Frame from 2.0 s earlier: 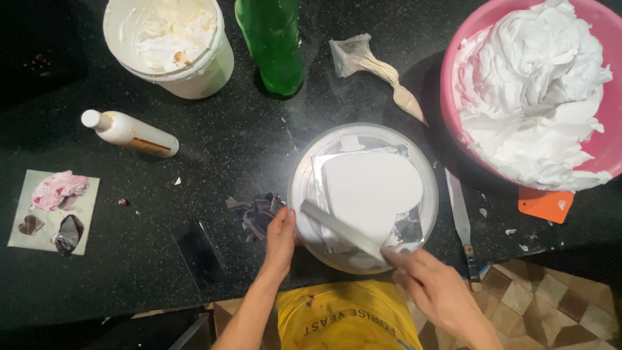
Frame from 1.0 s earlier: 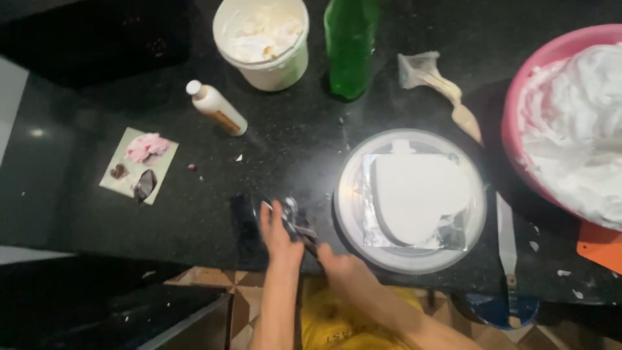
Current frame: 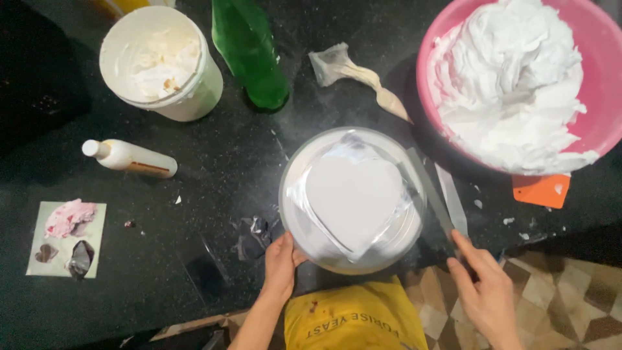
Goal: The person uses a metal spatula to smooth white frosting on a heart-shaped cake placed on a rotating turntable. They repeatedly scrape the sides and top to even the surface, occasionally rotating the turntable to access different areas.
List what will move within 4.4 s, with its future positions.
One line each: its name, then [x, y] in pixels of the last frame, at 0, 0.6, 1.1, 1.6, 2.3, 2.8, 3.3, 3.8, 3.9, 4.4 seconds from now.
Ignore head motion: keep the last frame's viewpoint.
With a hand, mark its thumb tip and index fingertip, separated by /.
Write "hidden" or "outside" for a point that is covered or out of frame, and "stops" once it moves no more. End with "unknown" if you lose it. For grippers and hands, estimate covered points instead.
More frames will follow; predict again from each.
long flat metal spatula blade: [435, 201] [411, 189] [391, 198] [361, 224] [289, 269] [247, 241] [330, 292] [433, 223] [436, 224] [396, 245]
dark grey cloth: [253, 237] [253, 237] [253, 237] [253, 237] [256, 250] [259, 262] [253, 246] [268, 237] stops
round cake turntable: [353, 200] [349, 198] [349, 198] [348, 197] [342, 211] [342, 211] [342, 211] [349, 201] [355, 196] [363, 195]
white heart-shaped cake on foil board: [354, 199] [350, 197] [349, 198] [347, 195] [342, 209] [342, 209] [342, 209] [350, 197] [353, 193] [363, 191]
left hand: [289, 234]/[304, 233] [290, 232]/[305, 236] [290, 233]/[305, 238] [290, 232]/[306, 236] [271, 225]/[246, 210] [245, 257]/[234, 244] [234, 226]/[227, 221] [272, 187]/[283, 192] [275, 208]/[289, 214] [394, 317]/[413, 289]
right hand: [452, 263]/[457, 233] [433, 246]/[433, 217] [422, 256]/[420, 226] [401, 279]/[392, 249] [349, 307]/[330, 290] [290, 273]/[290, 266] [381, 339]/[375, 309] [448, 289]/[449, 259] [450, 291]/[451, 262] [426, 302]/[423, 274]

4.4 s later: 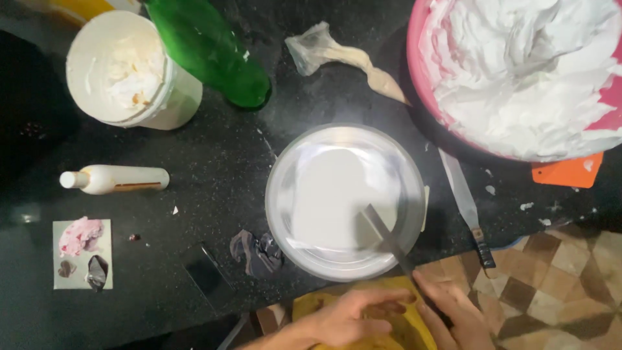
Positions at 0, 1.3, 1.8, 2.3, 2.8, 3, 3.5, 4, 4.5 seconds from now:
long flat metal spatula blade: [392, 245] [375, 240] [372, 238] [369, 235] [358, 243] [419, 229] [467, 156] [335, 268] [232, 275]
dark grey cloth: [257, 253] [257, 253] [257, 253] [257, 253] [257, 253] [257, 253] [257, 253] [259, 238] [245, 279]
round cake turntable: [345, 202] [348, 197] [349, 198] [346, 197] [352, 193] [345, 187] [331, 184] [341, 190] [341, 190]
white heart-shaped cake on foil board: [343, 199] [345, 200] [349, 203] [348, 204] [350, 199] [343, 188] [330, 178] [340, 180] [340, 180]
left hand: [387, 328]/[407, 296] [370, 327]/[395, 287] [365, 324]/[392, 284] [361, 318]/[391, 279] [350, 319]/[378, 287] [312, 281]/[325, 273] [283, 248]/[288, 234] [279, 230]/[253, 218] [235, 263]/[235, 257]
right hand: [424, 306]/[421, 276] [403, 300]/[399, 268] [400, 299]/[397, 267] [397, 298]/[393, 265] [391, 302]/[381, 274] [445, 265]/[432, 245] [468, 205]/[475, 178] [391, 289]/[380, 279] [283, 292]/[280, 281]

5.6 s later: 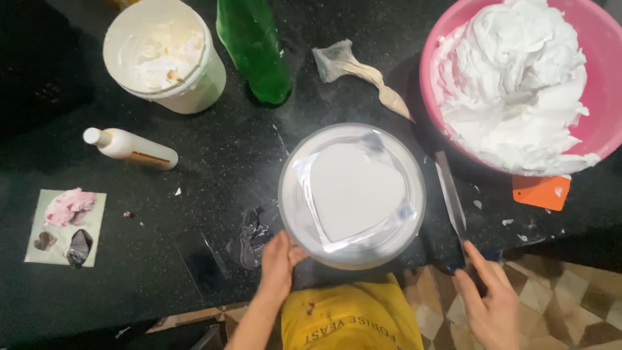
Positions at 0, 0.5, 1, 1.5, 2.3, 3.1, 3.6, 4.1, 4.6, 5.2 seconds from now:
long flat metal spatula blade: [453, 202] [412, 196] [383, 207] [345, 239] [277, 250] [356, 250] [463, 203] [435, 187] [411, 178] [375, 189]
dark grey cloth: [251, 238] [251, 238] [251, 238] [251, 238] [250, 234] [260, 225] stops
left hand: [288, 234]/[303, 236] [290, 232]/[303, 237] [289, 233]/[303, 236] [288, 234]/[302, 237] [249, 237]/[242, 226] [239, 212]/[233, 203] [310, 257]/[321, 254] [287, 232]/[301, 236] [301, 236]/[312, 244] [301, 237]/[312, 246]
right hand: [459, 275]/[469, 245] [429, 256]/[433, 230] [408, 266]/[407, 238] [383, 293]/[373, 261] [323, 285]/[308, 269] [397, 306]/[389, 299] [459, 275]/[467, 245] [456, 253]/[462, 224] [431, 237]/[434, 212] [403, 247]/[403, 219]

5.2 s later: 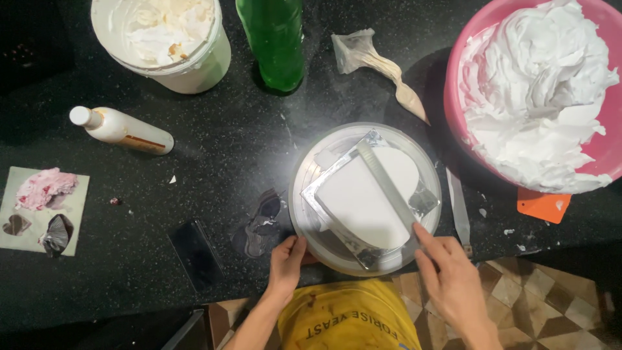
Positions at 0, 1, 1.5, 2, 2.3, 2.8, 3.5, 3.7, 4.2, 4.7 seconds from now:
long flat metal spatula blade: [391, 192] [302, 268] [254, 266] [250, 281] [326, 294] [487, 198] [462, 182] [461, 176] [425, 173] [437, 187]
dark grey cloth: [260, 225] [260, 225] [251, 232] [217, 259] [240, 241] [249, 222] stops
round cake turntable: [365, 199] [360, 201] [360, 201] [360, 201] [360, 201] [358, 199] [368, 183] [366, 183] [365, 190] [359, 201]
white heart-shaped cake on foil board: [370, 196] [365, 196] [365, 196] [365, 196] [365, 196] [363, 197] [374, 181] [372, 178] [373, 188] [368, 197]
left hand: [302, 237]/[313, 246] [285, 242]/[284, 234] [255, 234]/[252, 215] [170, 257]/[189, 238] [228, 214]/[229, 204] [320, 260]/[329, 255] [291, 218]/[305, 217] [291, 219]/[304, 219] [291, 231]/[305, 235] [300, 250]/[311, 259]
right hand: [419, 254]/[420, 225] [364, 302]/[350, 272] [313, 298]/[292, 288] [312, 306]/[301, 295] [395, 316]/[381, 312] [477, 269]/[478, 231] [460, 246]/[466, 218] [456, 241]/[463, 213] [448, 238]/[449, 207] [454, 256]/[457, 225]

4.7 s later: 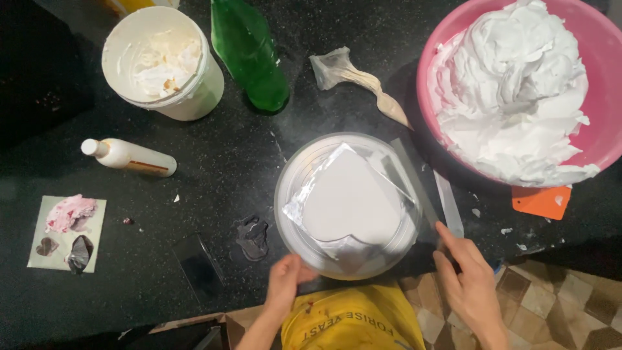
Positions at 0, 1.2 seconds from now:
long flat metal spatula blade: [418, 190] [471, 213]
round cake turntable: [348, 206] [331, 203]
white heart-shaped cake on foil board: [351, 201] [331, 194]
left hand: [298, 256]/[310, 264] [274, 245]/[285, 239]
right hand: [437, 257]/[438, 226] [485, 261]/[492, 238]

